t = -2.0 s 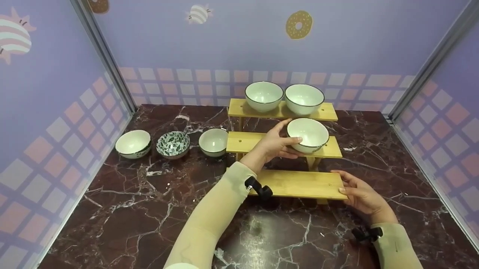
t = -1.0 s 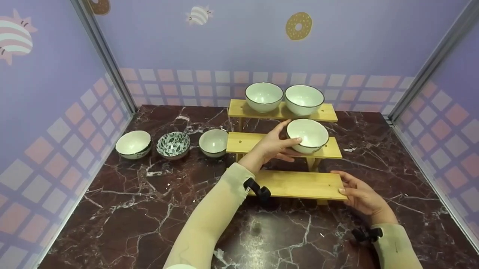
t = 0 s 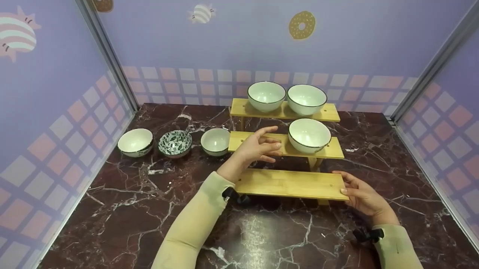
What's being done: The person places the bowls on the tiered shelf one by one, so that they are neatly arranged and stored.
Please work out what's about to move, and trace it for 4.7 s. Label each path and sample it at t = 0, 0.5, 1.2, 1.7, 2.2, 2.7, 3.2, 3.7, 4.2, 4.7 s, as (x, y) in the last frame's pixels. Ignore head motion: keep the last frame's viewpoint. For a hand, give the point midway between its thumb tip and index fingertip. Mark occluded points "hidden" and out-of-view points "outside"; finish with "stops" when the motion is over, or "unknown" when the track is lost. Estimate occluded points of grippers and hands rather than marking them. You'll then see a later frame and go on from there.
left hand: (276, 133) (255, 138) (216, 141) (186, 146) (150, 149) (127, 152) (126, 144) stops

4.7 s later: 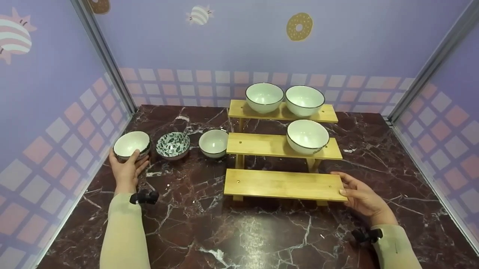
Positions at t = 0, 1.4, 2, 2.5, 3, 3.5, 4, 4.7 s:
white bowl with blue pattern outside: (132, 146) (158, 129) (185, 128) (208, 128) (231, 129) (251, 132) (262, 134) (265, 135)
left hand: (123, 145) (145, 128) (170, 125) (193, 123) (217, 123) (238, 125) (249, 126) (251, 127)

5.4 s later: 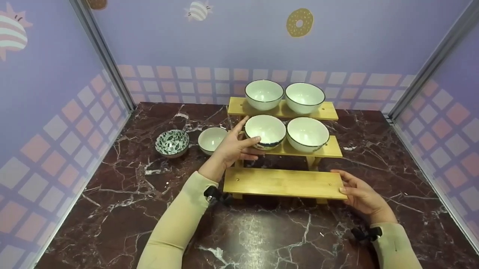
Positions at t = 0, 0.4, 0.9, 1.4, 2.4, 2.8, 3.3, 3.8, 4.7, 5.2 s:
left hand: (251, 123) (251, 123) (248, 127) (240, 132) (208, 139) (188, 141) (164, 141) (152, 140) (158, 141) (158, 142)

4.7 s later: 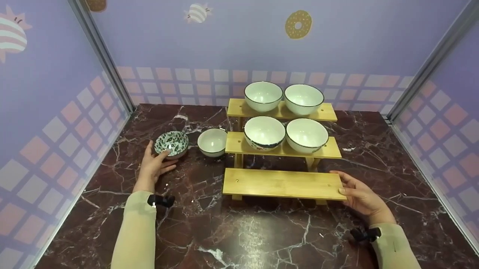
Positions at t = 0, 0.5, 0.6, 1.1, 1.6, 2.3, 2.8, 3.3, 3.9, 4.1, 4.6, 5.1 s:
green floral patterned bowl: (171, 145) (171, 145) (171, 145) (171, 146) (171, 147) (182, 149) (199, 155) (224, 165) (253, 174) (262, 174) (283, 176) (301, 177)
left hand: (157, 143) (158, 143) (158, 143) (158, 144) (158, 144) (167, 145) (183, 150) (208, 158) (237, 163) (246, 163) (267, 164) (285, 165)

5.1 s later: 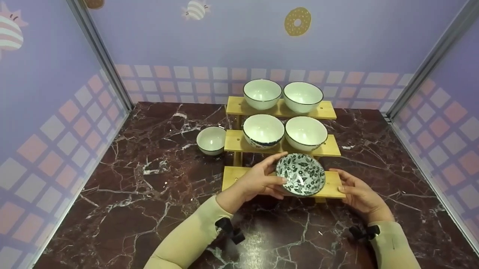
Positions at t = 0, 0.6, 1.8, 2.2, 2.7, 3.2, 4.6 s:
green floral patterned bowl: (300, 175) (310, 176) stops
left hand: (284, 163) (293, 164) (292, 164) (288, 165) (277, 167) (257, 166) (196, 145)

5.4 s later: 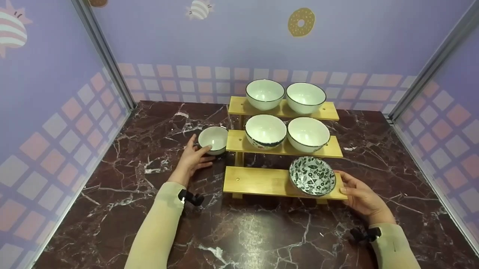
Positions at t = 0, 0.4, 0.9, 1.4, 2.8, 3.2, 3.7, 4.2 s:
small pale green-white bowl: (213, 140) (213, 140) (213, 140) (212, 142) (201, 143) (212, 149) (229, 158) (248, 167)
left hand: (200, 137) (202, 136) (203, 137) (201, 139) (187, 139) (197, 144) (214, 152) (234, 158)

